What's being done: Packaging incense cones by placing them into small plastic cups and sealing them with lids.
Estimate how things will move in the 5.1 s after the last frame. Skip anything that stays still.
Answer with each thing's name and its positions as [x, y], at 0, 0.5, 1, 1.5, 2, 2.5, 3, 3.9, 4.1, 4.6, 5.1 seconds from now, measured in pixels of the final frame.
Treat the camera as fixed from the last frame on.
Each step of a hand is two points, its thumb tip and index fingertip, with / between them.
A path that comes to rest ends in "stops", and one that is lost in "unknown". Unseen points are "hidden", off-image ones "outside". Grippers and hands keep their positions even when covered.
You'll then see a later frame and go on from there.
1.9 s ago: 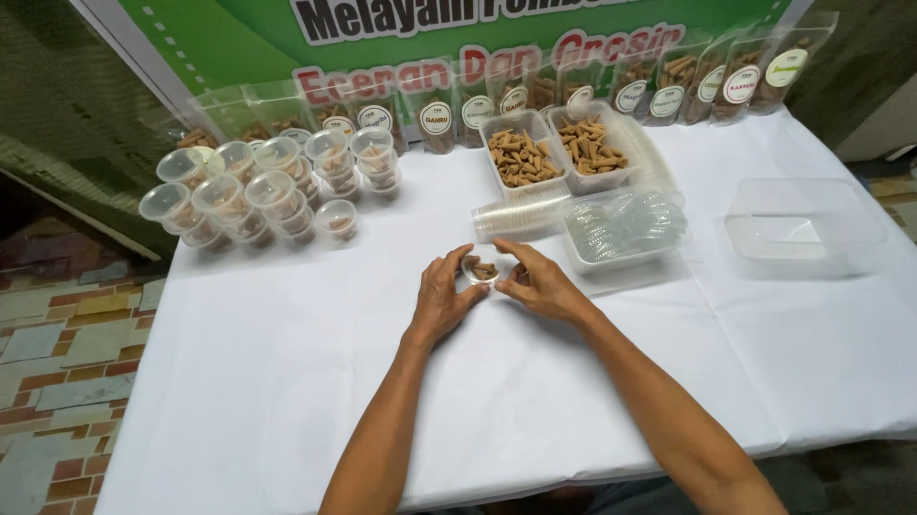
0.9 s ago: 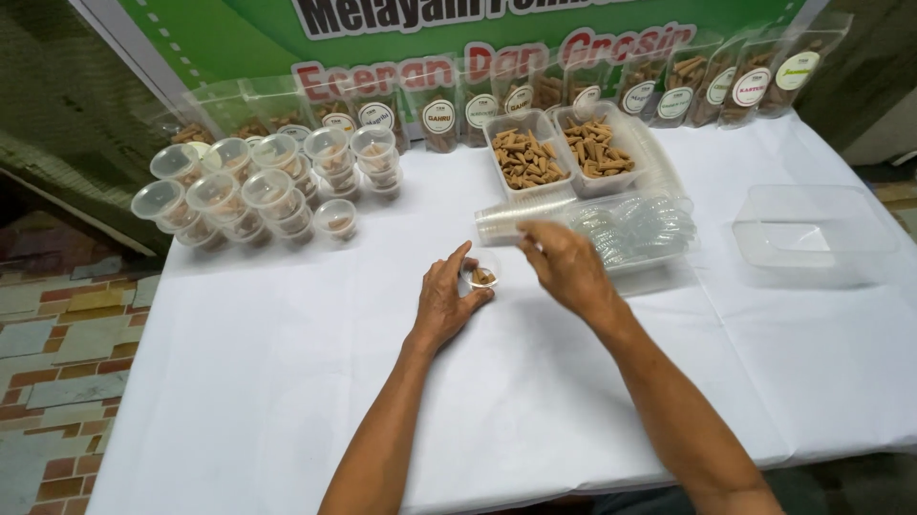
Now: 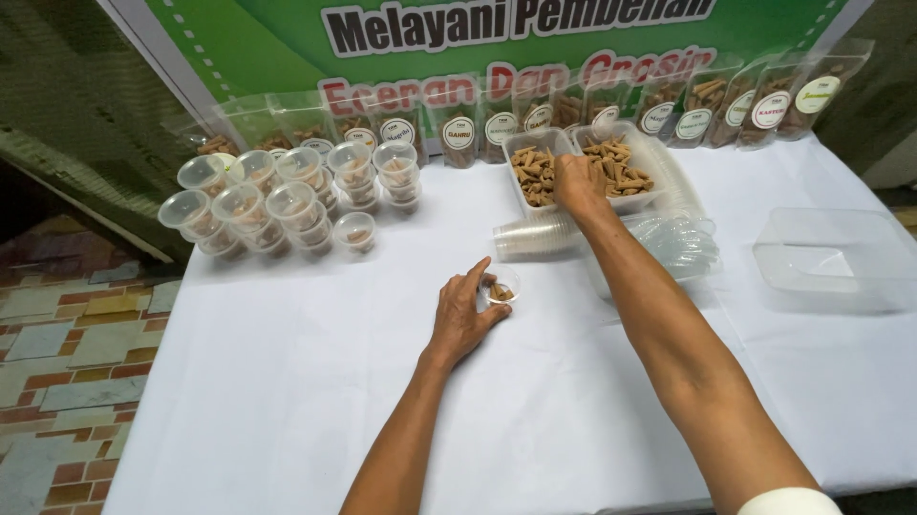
left hand: [508, 313]/[488, 260] [512, 312]/[492, 260] [518, 319]/[504, 270] stops
right hand: [562, 184]/[560, 182] [522, 272]/[516, 267] [530, 310]/[531, 265] [535, 306]/[533, 269] [625, 241]/[628, 227] [620, 257]/[617, 242] [632, 247]/[629, 244] [614, 254]/[617, 247] [614, 255]/[614, 249] [623, 257]/[620, 248] [629, 260]/[622, 242]

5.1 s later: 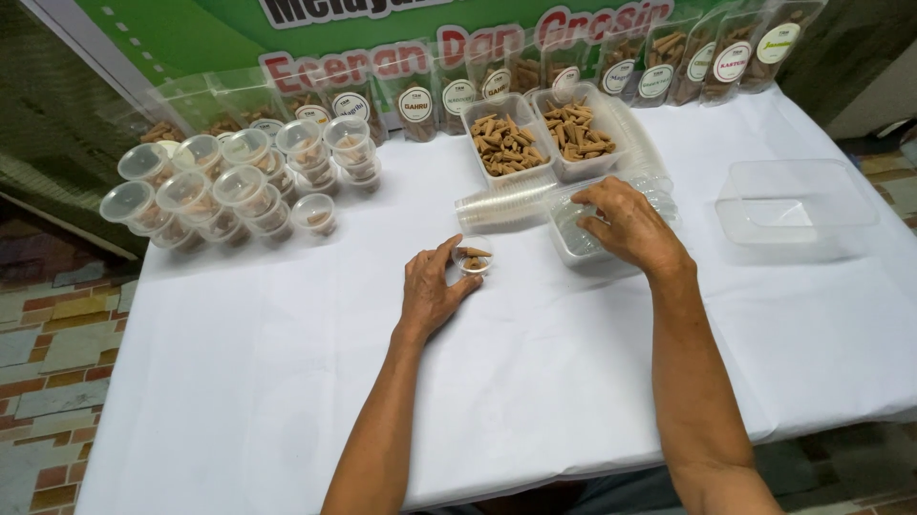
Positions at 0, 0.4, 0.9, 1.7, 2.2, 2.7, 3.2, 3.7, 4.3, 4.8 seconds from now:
clear round plastic lid: hidden hidden [605, 191] [483, 228] [475, 252] [459, 242] [480, 251] [478, 261] [477, 252] [484, 253]
clear round plastic lid: hidden hidden hidden [486, 228] [480, 252] [532, 217] [486, 247] [480, 244] [482, 243] [597, 174]
left hand: [481, 281]/[459, 238] [481, 281]/[459, 239] [480, 282]/[459, 239] [453, 248]/[451, 235] [458, 248]/[447, 240] [444, 242]/[438, 230] [463, 248]/[464, 247] [457, 252]/[447, 237] [465, 252]/[466, 249] [470, 255]/[468, 248]
right hand: [584, 224]/[577, 206] [600, 203]/[594, 195] [614, 185]/[615, 185] [509, 229]/[512, 222] [494, 262]/[489, 229] [544, 215]/[545, 211] [500, 248]/[495, 241] [499, 250]/[501, 246] [492, 246]/[490, 238] [615, 179]/[614, 163]

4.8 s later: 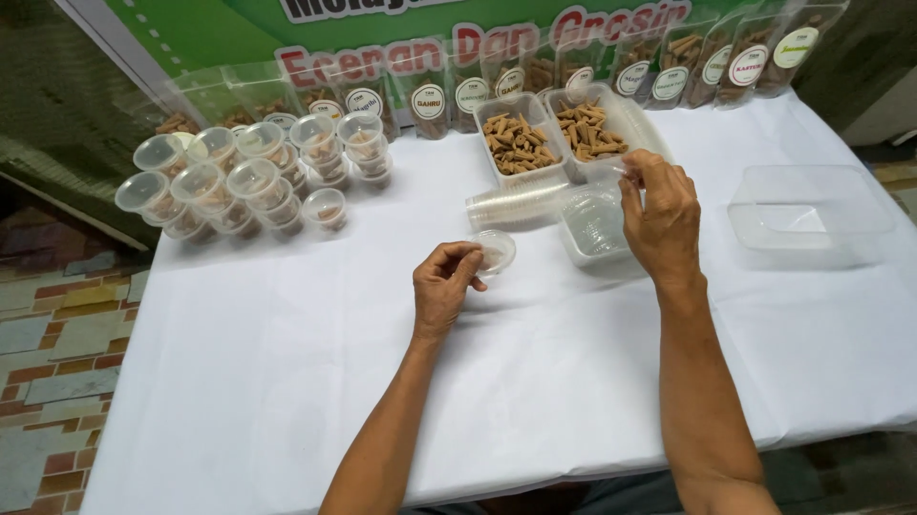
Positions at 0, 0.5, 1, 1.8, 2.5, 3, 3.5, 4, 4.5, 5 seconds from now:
clear round plastic lid: [493, 252] [490, 251] [504, 260] [493, 257] [493, 260] [485, 256] [488, 276] [466, 238] [475, 239] [478, 243]
clear round plastic lid: [493, 252] [490, 251] [504, 260] [494, 257] [494, 258] [503, 241] [489, 274] [486, 257] [608, 191] hidden
left hand: [479, 253]/[478, 247] [479, 252]/[477, 244] [494, 260]/[491, 255] [483, 256]/[469, 227] [488, 261]/[472, 221] [468, 244]/[453, 219] [486, 254]/[484, 247] [459, 242]/[459, 246] stops
right hand: [627, 181]/[627, 164] [617, 229]/[604, 207] [555, 232]/[561, 210] [511, 257]/[510, 252] [507, 263]/[507, 252] [520, 231]/[514, 222] [495, 259]/[495, 251] [498, 264]/[496, 240] [630, 191]/[628, 182] [620, 219]/[625, 196]

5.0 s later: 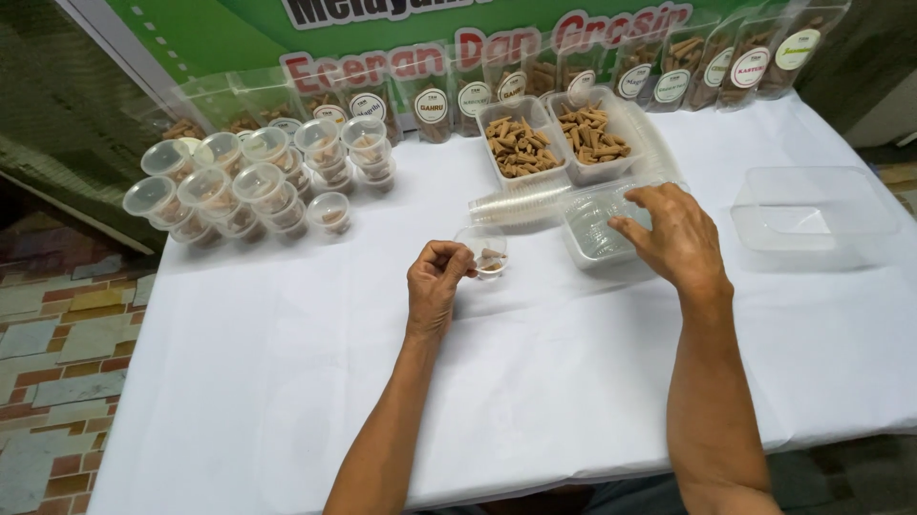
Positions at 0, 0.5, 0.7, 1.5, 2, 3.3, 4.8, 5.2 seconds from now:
clear round plastic lid: [481, 246] [503, 265] [504, 272] [504, 274] [503, 267] [497, 271] [495, 273] [519, 256]
left hand: [470, 247]/[465, 251] [497, 262]/[493, 259] [499, 263]/[494, 258] [500, 267]/[495, 259] [506, 274]/[501, 267] [493, 264]/[488, 262] [490, 271]/[489, 269] [492, 267]/[492, 261]
right hand: [623, 221]/[627, 199] [518, 259]/[511, 251] [519, 271]/[517, 261] [510, 261]/[511, 260] [509, 266]/[508, 263] [505, 257]/[505, 260] [498, 278]/[499, 277] [523, 243]/[522, 244]

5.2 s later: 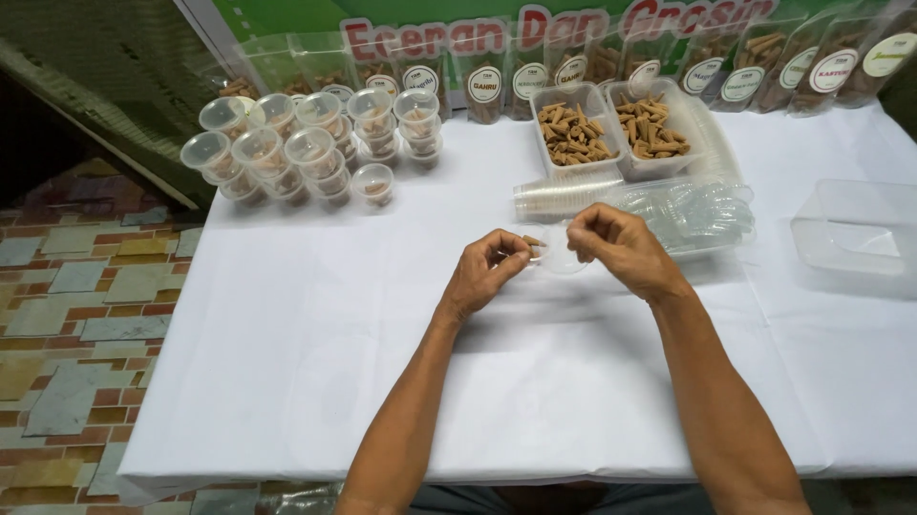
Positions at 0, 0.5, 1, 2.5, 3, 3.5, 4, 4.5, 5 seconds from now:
clear round plastic lid: [563, 248] [538, 248] [535, 244] [530, 235] [525, 241] [522, 249] [527, 241] [523, 242] [528, 235]
left hand: [535, 256]/[534, 250] [540, 274]/[513, 215] [541, 264]/[519, 218] [517, 233]/[525, 213] [511, 229]/[520, 218] [513, 230]/[519, 222] [520, 230]/[522, 214] [515, 226]/[518, 213] [520, 233]/[513, 218]
right hand: [570, 235]/[568, 236] [553, 243]/[557, 237] [543, 243]/[555, 234] [542, 229]/[537, 207] [537, 230]/[528, 216] [532, 235]/[520, 227] [541, 227]/[537, 219] [535, 232]/[533, 222] [540, 228]/[544, 217]

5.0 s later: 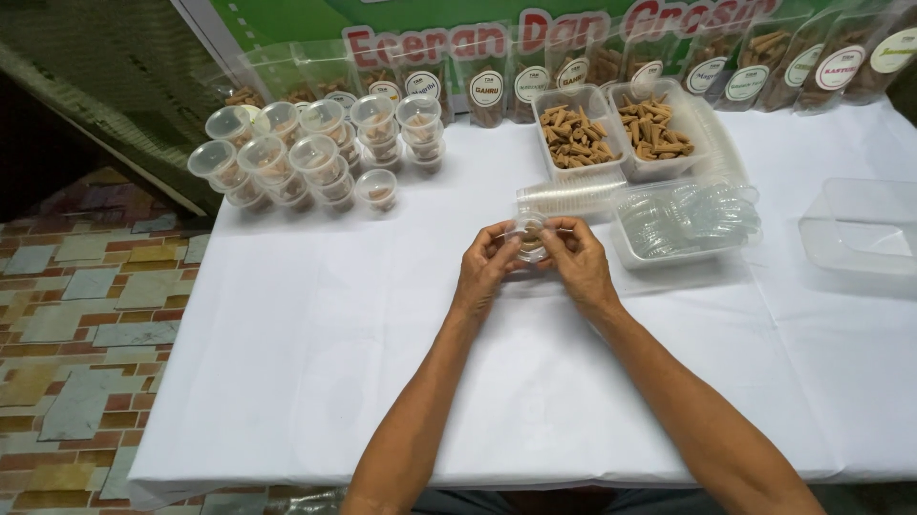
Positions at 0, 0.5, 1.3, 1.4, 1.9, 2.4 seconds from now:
right hand: [543, 231]/[547, 220] [544, 232]/[548, 222] [534, 236]/[532, 222] [537, 237]/[534, 224] [550, 233]/[547, 209] [518, 270]/[530, 213]

